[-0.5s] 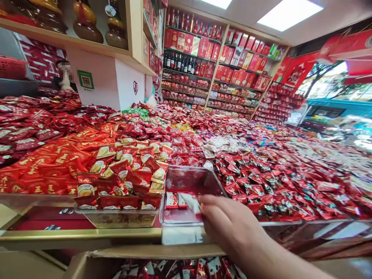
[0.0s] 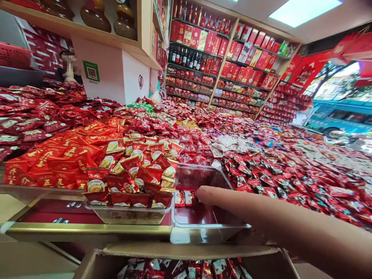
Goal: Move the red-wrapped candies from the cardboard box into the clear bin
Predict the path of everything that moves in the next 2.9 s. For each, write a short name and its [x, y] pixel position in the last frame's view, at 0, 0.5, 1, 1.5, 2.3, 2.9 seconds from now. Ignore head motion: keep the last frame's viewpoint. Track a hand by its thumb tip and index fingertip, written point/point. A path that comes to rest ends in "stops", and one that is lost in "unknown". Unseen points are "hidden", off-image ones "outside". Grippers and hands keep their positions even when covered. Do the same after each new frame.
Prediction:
right hand: [197, 204]/[199, 203] [197, 188]/[198, 191] outside outside outside outside

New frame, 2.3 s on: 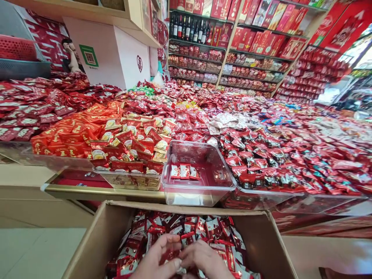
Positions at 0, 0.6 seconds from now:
left hand: [181, 254]/[180, 239] [159, 261]/[167, 237]
right hand: [185, 271]/[182, 271] [218, 259]/[216, 267]

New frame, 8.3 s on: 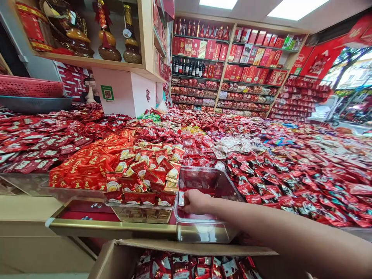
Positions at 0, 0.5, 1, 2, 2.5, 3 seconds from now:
red and white wrapped candy: [181, 199] [184, 208] [189, 222] [189, 222] [189, 222] hidden
red and white wrapped candy: hidden hidden hidden outside [201, 192] [198, 210]

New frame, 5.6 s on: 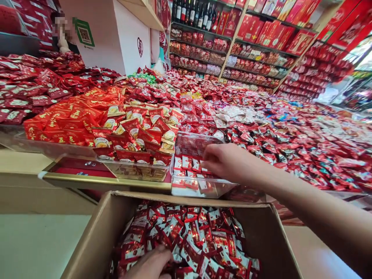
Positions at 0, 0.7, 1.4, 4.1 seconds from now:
red and white wrapped candy: hidden [153, 213] [194, 230] hidden
left hand: outside/[174, 274] [157, 216]/[160, 209] [196, 232]/[195, 219] unknown
right hand: [205, 169]/[206, 169] [227, 264]/[223, 263] [207, 242]/[207, 245] [205, 176]/[205, 172]

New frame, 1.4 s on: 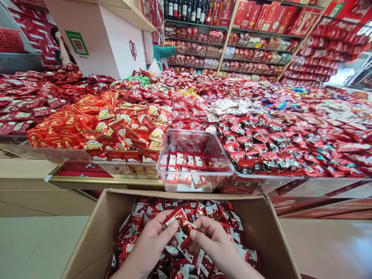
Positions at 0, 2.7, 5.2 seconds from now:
right hand: [191, 231]/[193, 234] [198, 170]/[198, 166] [191, 168]/[189, 165]

